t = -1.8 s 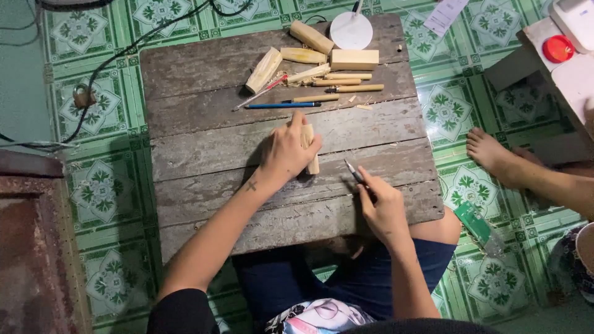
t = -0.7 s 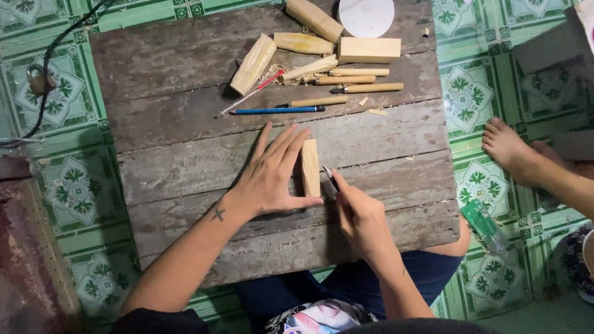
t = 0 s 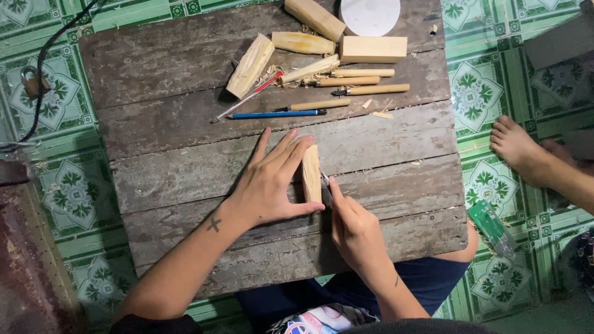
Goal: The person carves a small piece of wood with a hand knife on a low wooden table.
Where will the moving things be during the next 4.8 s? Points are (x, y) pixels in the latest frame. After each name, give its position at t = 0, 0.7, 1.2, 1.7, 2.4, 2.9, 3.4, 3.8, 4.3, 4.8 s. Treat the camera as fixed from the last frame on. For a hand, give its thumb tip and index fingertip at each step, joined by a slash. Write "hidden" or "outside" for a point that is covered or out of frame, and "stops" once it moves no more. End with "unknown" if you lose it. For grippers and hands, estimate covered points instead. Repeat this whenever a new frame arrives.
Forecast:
dark-handled carving knife: (329, 188) (329, 180) (330, 182) (329, 181) (327, 179) (327, 176) (327, 171) stops
left hand: (324, 208)/(312, 140) (324, 210)/(311, 142) (324, 212)/(312, 143) (321, 212)/(312, 144) (318, 204)/(312, 139) (316, 201)/(310, 138) stops
right hand: (339, 205)/(326, 176) (336, 201)/(326, 170) (336, 198)/(328, 170) (335, 197)/(327, 170) (334, 200)/(327, 172) (334, 198)/(326, 168) (333, 195)/(328, 165) (327, 193)/(327, 162) (332, 197)/(328, 165) (335, 187)/(329, 160)

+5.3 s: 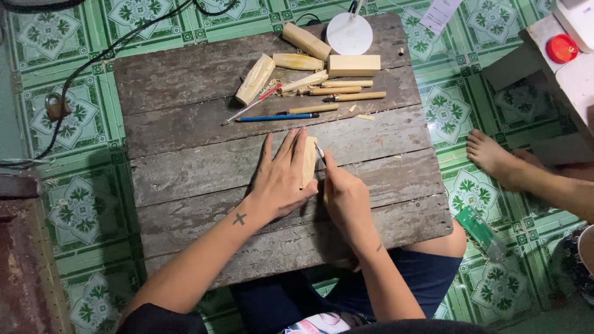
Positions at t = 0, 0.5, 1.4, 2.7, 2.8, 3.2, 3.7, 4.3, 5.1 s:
small pale carved wood block: (308, 162) (308, 162) (291, 145) (306, 127) stops
dark-handled carving knife: (323, 158) (331, 157) (321, 113) (324, 125) stops
left hand: (316, 183)/(304, 132) (313, 184)/(303, 130) (302, 147)/(297, 126) (328, 121)/(320, 104) (327, 119)/(320, 105) (328, 118)/(316, 110) (325, 113)/(315, 114) (323, 113)/(314, 114) (323, 115)/(313, 106)
right hand: (330, 174)/(324, 149) (335, 172)/(332, 145) (330, 120)/(317, 108) (330, 124)/(330, 141) (330, 124)/(329, 139) (329, 125)/(327, 142) (326, 125)/(317, 127) (326, 125)/(321, 134) (327, 127)/(321, 134)

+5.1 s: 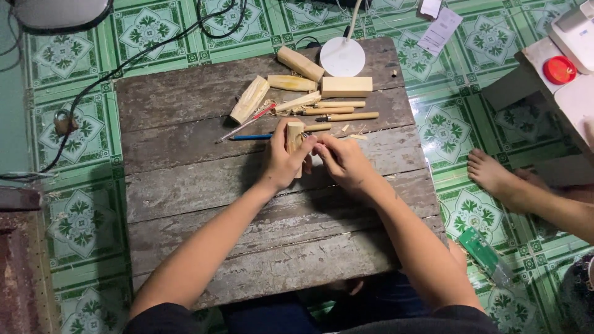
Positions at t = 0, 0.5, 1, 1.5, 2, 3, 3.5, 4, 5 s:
left hand: (313, 134)/(305, 127) (314, 132)/(306, 134) (313, 134)/(305, 123) (315, 138)/(306, 119) (317, 133)/(308, 130) (317, 130)/(302, 139) (312, 127)/(300, 126) (323, 128)/(303, 138) (319, 129)/(306, 137)
right hand: (316, 146)/(311, 153) (320, 143)/(312, 147) (325, 143)/(311, 143) (320, 143)/(319, 133) (325, 143)/(310, 138) (317, 141)/(308, 129) (317, 140)/(307, 127) (317, 140)/(306, 129) (316, 141)/(307, 135)

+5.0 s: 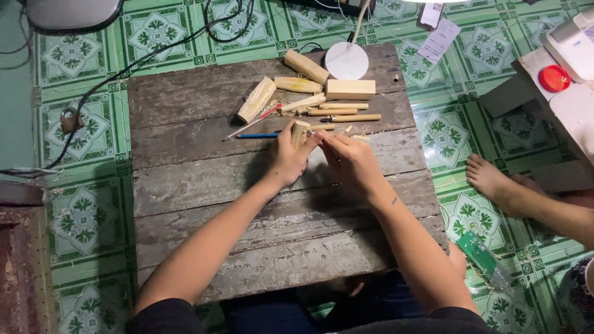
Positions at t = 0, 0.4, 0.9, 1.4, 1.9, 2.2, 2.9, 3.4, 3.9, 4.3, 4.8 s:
small pale carved wood block: (299, 137) (299, 138) (303, 137) (311, 141) (310, 139) (304, 142) (300, 144) (302, 139) stops
dark-handled carving knife: (316, 134) (319, 132) (331, 132) (345, 132) (345, 132) (365, 123) (329, 133) (322, 138) (320, 138) (319, 137) (315, 133)
left hand: (324, 130)/(311, 138) (321, 131)/(313, 138) (303, 126)/(312, 137) (314, 139)/(323, 129) (317, 136)/(321, 125) (302, 126)/(311, 118) (307, 131)/(314, 120) (320, 137)/(316, 125) (322, 135)/(315, 126) (323, 132)/(308, 136) (322, 127)/(310, 135)
right hand: (321, 141)/(313, 135) (323, 141)/(312, 133) (332, 135)/(323, 131) (324, 140)/(329, 135) (330, 139)/(329, 137) (347, 122)/(351, 124) (330, 135)/(328, 138) (325, 142)/(321, 142) (325, 144)/(322, 144) (323, 145)/(323, 145) (321, 141)/(322, 141)

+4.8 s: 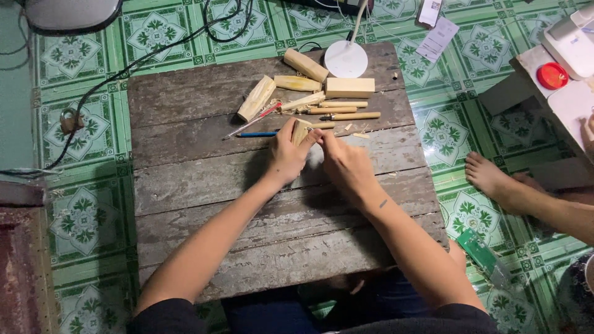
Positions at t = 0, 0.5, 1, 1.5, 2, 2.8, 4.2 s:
left hand: (322, 125)/(309, 134) (317, 125)/(309, 136) (308, 126)/(307, 128) (320, 133)/(313, 126) (327, 134)/(316, 134) (325, 127)/(311, 140) (320, 131)/(312, 132)

